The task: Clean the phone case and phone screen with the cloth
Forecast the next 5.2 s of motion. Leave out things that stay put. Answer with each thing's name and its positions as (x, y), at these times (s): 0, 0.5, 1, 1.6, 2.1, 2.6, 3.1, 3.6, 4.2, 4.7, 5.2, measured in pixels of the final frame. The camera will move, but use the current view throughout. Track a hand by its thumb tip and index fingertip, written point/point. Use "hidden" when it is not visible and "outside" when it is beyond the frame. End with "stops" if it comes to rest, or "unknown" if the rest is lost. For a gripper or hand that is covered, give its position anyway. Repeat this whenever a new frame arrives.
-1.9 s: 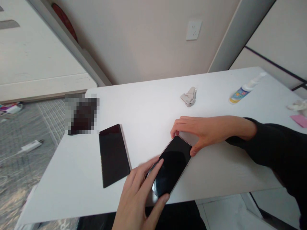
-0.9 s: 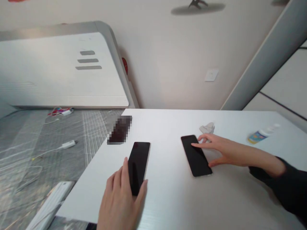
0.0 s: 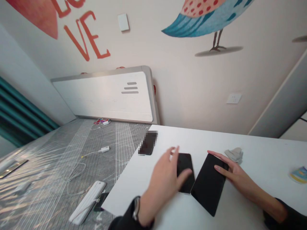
smartphone in a light-edged clear case: (186, 172) (186, 172) (186, 172) (186, 172) (186, 172) (186, 172) (186, 172) (188, 171) (172, 172) stops
large black smartphone: (210, 183) (211, 187) (211, 188) (211, 189) (211, 189) (211, 189) (211, 189) (215, 193) (208, 189) (211, 187) (197, 184)
gray cleaning cloth: (234, 155) (234, 155) (234, 155) (234, 155) (234, 155) (234, 155) (234, 155) (234, 155) (234, 155) (234, 158) (227, 187)
left hand: (182, 168)/(175, 146) (154, 139)/(149, 136) (147, 141)/(146, 139) (144, 150)/(145, 138) (145, 148)/(144, 138) (144, 148)/(142, 134) (145, 137)/(141, 126) (201, 214)/(203, 184) (196, 213)/(206, 197) (226, 223)/(235, 198) (226, 188)/(223, 183)
right hand: (214, 165)/(206, 152) (213, 168)/(205, 156) (212, 169)/(204, 158) (212, 169)/(204, 158) (212, 169)/(204, 157) (212, 169)/(204, 158) (212, 169)/(205, 158) (212, 173)/(204, 162) (213, 168)/(207, 162) (234, 156)/(231, 152) (230, 178)/(231, 181)

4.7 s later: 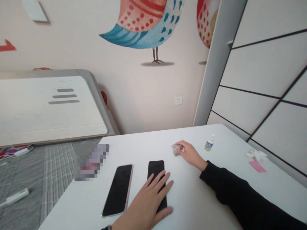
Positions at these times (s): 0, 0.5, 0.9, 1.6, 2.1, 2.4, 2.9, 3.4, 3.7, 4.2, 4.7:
large black smartphone: (157, 184) (143, 188) stops
gray cleaning cloth: (177, 149) (168, 178) (164, 165) (176, 175) (177, 175) (177, 175) (176, 173) (172, 172) (173, 170) stops
small spray bottle: (210, 144) (210, 144) (210, 144) (210, 144) (210, 144) (210, 144) (210, 144) (210, 144) (210, 144) (199, 142) (196, 152)
left hand: (169, 210)/(175, 183) (166, 179)/(165, 175) (152, 166)/(156, 167) (148, 174)/(158, 175) (163, 177)/(163, 167) (164, 175)/(163, 166) (162, 172)/(157, 160) (165, 180)/(162, 162) (167, 185)/(167, 165) (167, 190)/(170, 172) (167, 189)/(170, 172)
right hand: (176, 148)/(175, 145) (167, 169)/(171, 171) (174, 152)/(178, 161) (176, 149)/(179, 150) (177, 151)/(177, 147) (177, 151)/(176, 147) (179, 149)/(178, 145) (168, 175)/(163, 160) (185, 148)/(182, 139) (194, 141)/(197, 136) (189, 154)/(188, 140)

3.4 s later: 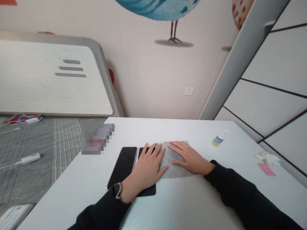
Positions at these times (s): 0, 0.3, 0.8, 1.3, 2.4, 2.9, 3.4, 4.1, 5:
small spray bottle: (219, 139) (219, 139) (208, 137) (205, 146) (197, 152) (197, 154) (195, 158) (196, 154) (195, 150)
left hand: (168, 166)/(166, 150) (170, 172)/(171, 153) (170, 176)/(173, 160) (169, 175)/(174, 160) (170, 176)/(174, 160) stops
right hand: (171, 163)/(167, 147) (194, 139)/(193, 130) (203, 134)/(207, 130) (199, 146)/(198, 132) (190, 153)/(186, 148) (188, 156)/(184, 150) (203, 148)/(211, 135) (188, 156)/(184, 152) (204, 137)/(196, 156)

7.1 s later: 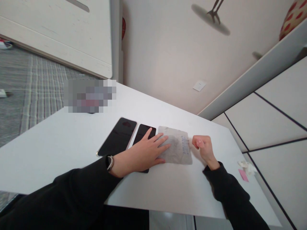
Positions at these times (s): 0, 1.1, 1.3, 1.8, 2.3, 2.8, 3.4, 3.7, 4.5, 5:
large black smartphone: (143, 146) (143, 146) (143, 146) (143, 146) (143, 146) (143, 146) (139, 153) (140, 150) (145, 148) (145, 151)
gray cleaning cloth: (174, 145) (174, 145) (174, 145) (174, 145) (176, 145) (184, 170) (149, 137) (148, 129) (140, 146) (154, 132)
small spray bottle: (199, 143) (199, 145) (201, 146) (215, 132) stops
left hand: (165, 161)/(172, 146) (165, 161)/(171, 146) (165, 161)/(171, 146) (162, 159)/(168, 146) (179, 168)/(179, 144) (186, 211)/(188, 170) (142, 193)/(147, 172) (141, 196)/(145, 172) (135, 195)/(145, 175) (134, 191)/(146, 175)
right hand: (196, 138)/(199, 148) (193, 141)/(198, 149) (196, 139)/(200, 149) (212, 128)/(213, 129) (228, 131)/(227, 131) (179, 152)/(179, 150) (154, 158)/(151, 148) (144, 169)/(138, 143) (146, 188)/(138, 149) (149, 172)/(144, 142)

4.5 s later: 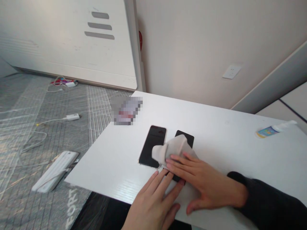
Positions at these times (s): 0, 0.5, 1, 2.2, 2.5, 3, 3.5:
large black smartphone: (180, 155) (181, 158) (184, 155) (184, 158) (185, 157) (183, 158) (181, 163)
gray cleaning cloth: (174, 152) (186, 136) (181, 155) (187, 140) (189, 139) (183, 151) (189, 143)
left hand: (178, 204)/(184, 183) (176, 199)/(185, 184) (177, 198)/(184, 180) (178, 199)/(185, 179) (177, 199)/(185, 180) (177, 201)/(184, 181) (177, 191)/(174, 172)
right hand: (187, 197)/(172, 156) (187, 179)/(177, 148) (193, 198)/(177, 156) (189, 191)/(178, 150) (190, 190)/(179, 149) (191, 187)/(178, 152) (189, 180)/(182, 142)

